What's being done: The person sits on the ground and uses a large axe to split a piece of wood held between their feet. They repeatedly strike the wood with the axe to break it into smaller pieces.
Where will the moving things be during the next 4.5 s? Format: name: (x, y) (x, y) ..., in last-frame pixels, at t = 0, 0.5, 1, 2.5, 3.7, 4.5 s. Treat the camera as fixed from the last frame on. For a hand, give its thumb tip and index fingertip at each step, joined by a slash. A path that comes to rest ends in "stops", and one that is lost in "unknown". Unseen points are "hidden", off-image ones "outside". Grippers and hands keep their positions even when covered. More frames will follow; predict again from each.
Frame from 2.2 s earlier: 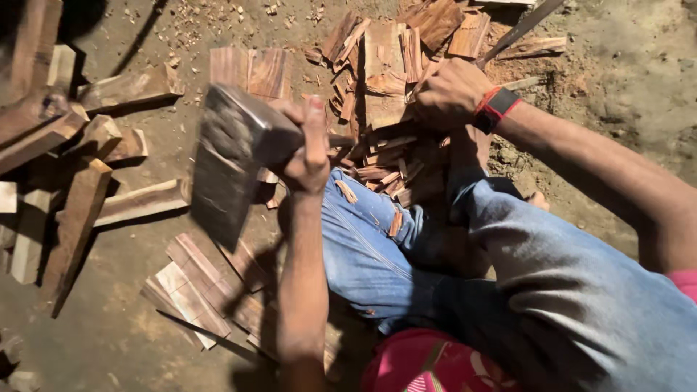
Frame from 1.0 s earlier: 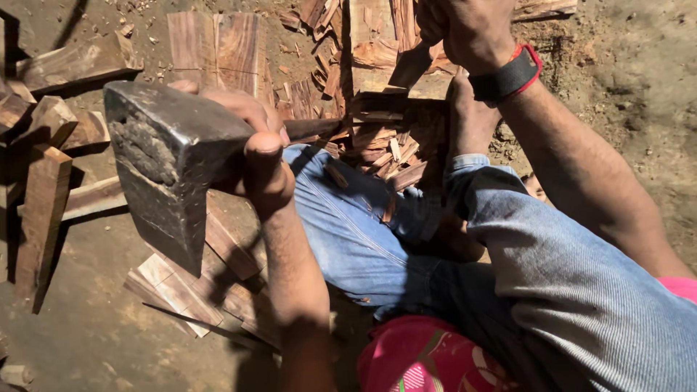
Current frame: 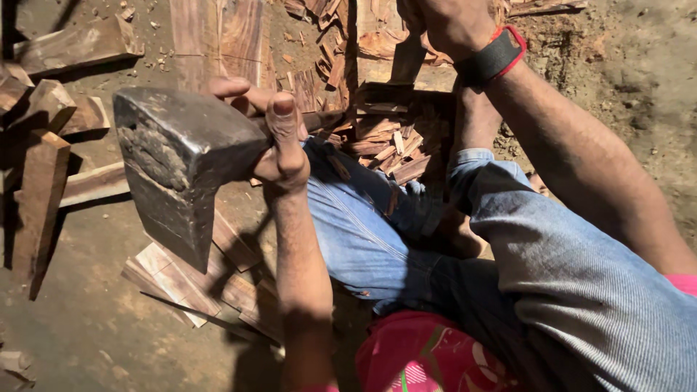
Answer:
axe with heavy steel head: (187, 161) (68, 174) (188, 45) (98, 165) (174, 139) (31, 55)
chisel with red-capped handle: (411, 52) (418, 24) (395, 38) (397, 67) (413, 57) (382, 42)
left hand: (287, 105)/(247, 90) (221, 132)/(193, 110) (322, 138)/(297, 126) (305, 75)/(203, 34) (271, 76)/(257, 94) (127, 197)/(95, 215)
right hand: (405, 8)/(410, 18) (378, 43)/(394, 31) (352, 56)/(376, 49) (358, 78)/(383, 81) outside/(453, 25) (342, 50)/(369, 48)

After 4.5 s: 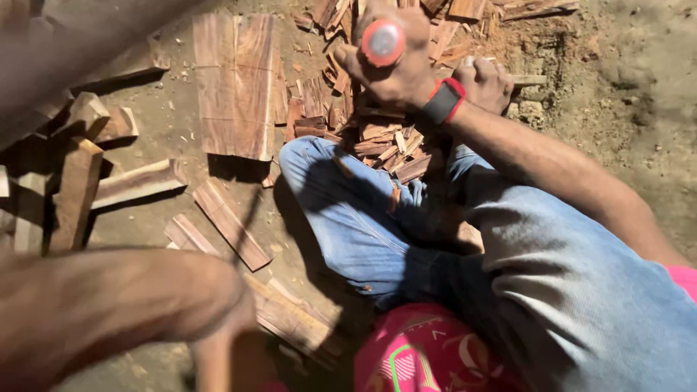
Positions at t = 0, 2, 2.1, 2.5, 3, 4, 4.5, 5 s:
axe with heavy steel head: (71, 49) (111, 153) (116, 177) (125, 167) (237, 141) (163, 125) (305, 85) (208, 117)
chisel with red-capped handle: (382, 44) (419, 54) (401, 35) (401, 53) (410, 44) (431, 24) (471, 8) outside
left hand: (144, 175)/(117, 191) (290, 99)/(281, 105) (294, 103)/(283, 116) (292, 108)/(284, 118) (297, 126)/(291, 115) (270, 136)/(268, 109) (340, 106)/(346, 70) (289, 55)/(270, 23)
right hand: (345, 52)/(370, 49) (381, 73)/(391, 64) (430, 5)/(424, 16) outside/(431, 19) (377, 68)/(371, 39) (395, 36)/(408, 43) (392, 86)/(383, 52) (428, 55)/(410, 34)

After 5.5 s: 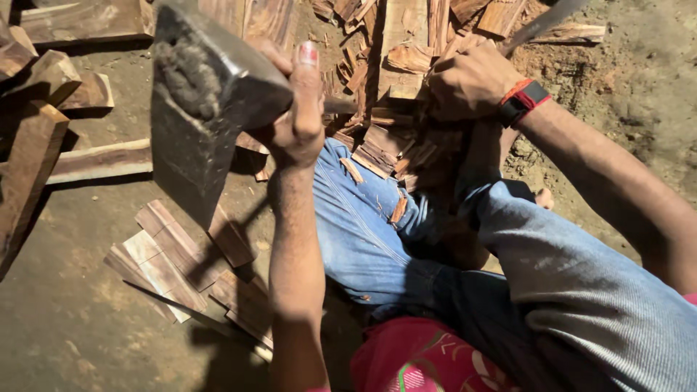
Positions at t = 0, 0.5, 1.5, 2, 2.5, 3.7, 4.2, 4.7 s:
axe with heavy steel head: (212, 103) (193, 106) (208, 117) (71, 113) (198, 107) (143, 146) (290, 82) (298, 74)
chisel with red-capped handle: (531, 29) (505, 25) (417, 9) (374, 27) (374, 36) (428, 13) (400, 40) (402, 61)
left hand: (305, 62)/(295, 75) (291, 64)/(271, 66) (301, 72)/(281, 70) (226, 142)/(167, 103) (294, 95)/(285, 74) (316, 135)/(280, 98) (319, 127)/(278, 72) (348, 120)/(324, 90)
right hand: (462, 90)/(464, 86) (454, 43)/(456, 22) (357, 12)/(383, 38) (333, 50)/(358, 34) (347, 61)/(365, 40) (376, 17)/(388, 30) (369, 64)/(364, 24) (376, 78)/(371, 44)

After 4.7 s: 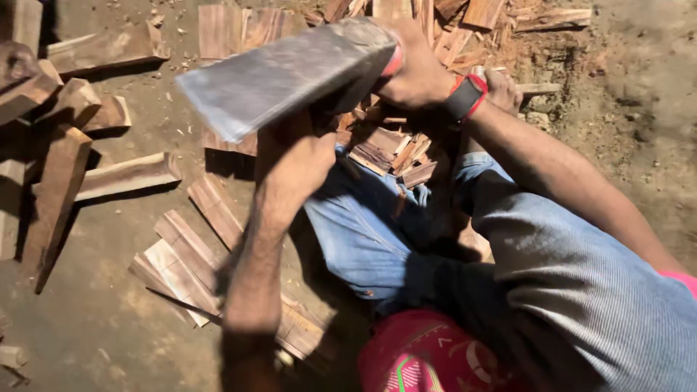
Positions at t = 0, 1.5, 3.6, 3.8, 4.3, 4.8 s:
axe with heavy steel head: (292, 78) (147, 150) (206, 171) (197, 174) (194, 164) (152, 95)
chisel with red-capped handle: (392, 59) (425, 15) (406, 69) (397, 67) (404, 70) (410, 34)
left hand: (342, 120)/(318, 93) (322, 129)/(286, 117) (292, 117)/(264, 117) (282, 119)/(254, 123) (286, 112)/(259, 118) (104, 168)/(65, 148)
right hand: (368, 78)/(361, 45) (375, 16)/(391, 33) (389, 46)/(370, 31) (377, 40)/(368, 39) (406, 38)/(411, 44) (369, 45)/(393, 48)

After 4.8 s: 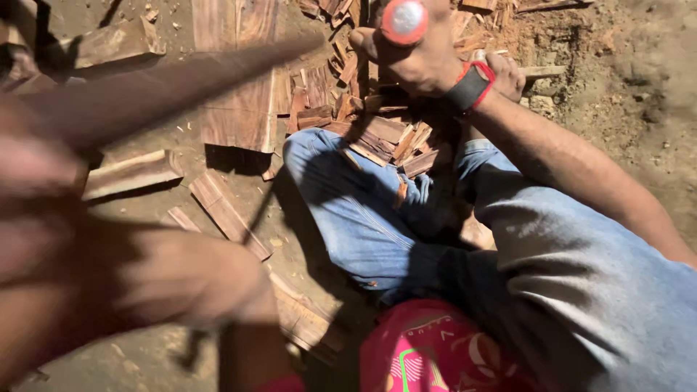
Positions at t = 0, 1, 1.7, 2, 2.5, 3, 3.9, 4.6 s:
axe with heavy steel head: (142, 93) (108, 49) (140, 106) (211, 117) (205, 130) (67, 139) (147, 113) (195, 121)
chisel with red-capped handle: (404, 22) (388, 47) (395, 54) (387, 11) (370, 19) (388, 29) (397, 59) (379, 12)
left hand: (97, 167)/(58, 149) (272, 93)/(248, 38) (309, 45)/(310, 40) (310, 86)/(297, 87) (306, 95)/(284, 96) (228, 108)/(173, 64) (301, 113)/(291, 85) (324, 52)/(321, 62)
right hand: (362, 35)/(388, 37) (363, 62)/(374, 43) (376, 15)/(390, 18) (340, 17)/(358, 20) (330, 36)/(348, 38) (354, 56)/(378, 45) (368, 76)/(395, 59) (336, 29)/(347, 27)

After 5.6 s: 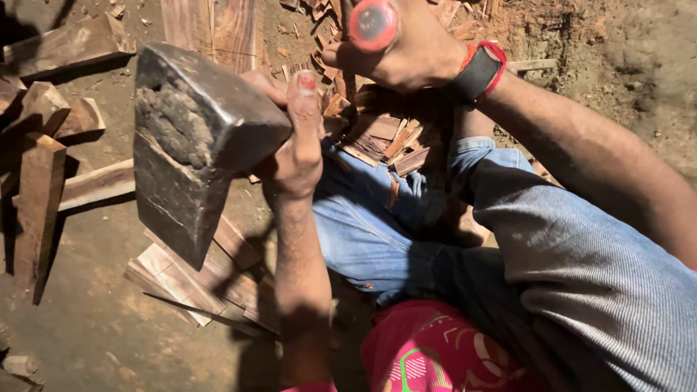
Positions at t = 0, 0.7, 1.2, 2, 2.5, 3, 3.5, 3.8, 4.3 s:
axe with heavy steel head: (202, 139) (272, 67) (323, 41) (209, 124) (180, 100) (196, 82) (327, 10) (342, 19) (357, 31)
chisel with red-capped handle: (372, 26) (390, 51) (400, 65) outside stops
notched wooden plank: (468, 70) (468, 70) (468, 70) (461, 48) (457, 41) (454, 60) (455, 72) (452, 72) (457, 70)
left hand: (305, 85)/(291, 104) (348, 75)/(311, 31) (342, 118)/(328, 86) (293, 45)/(275, 57) (274, 34)/(271, 50) (310, 36)/(306, 48) (330, 113)/(337, 116) (347, 122)/(352, 131) (362, 115)/(360, 119)
right hand: (335, 58)/(367, 43) (364, 65)/(375, 42) (372, 75)/(361, 46) (408, 60)/(408, 34) (443, 40)/outside (455, 76)/(459, 22) (438, 97)/(447, 58) stops

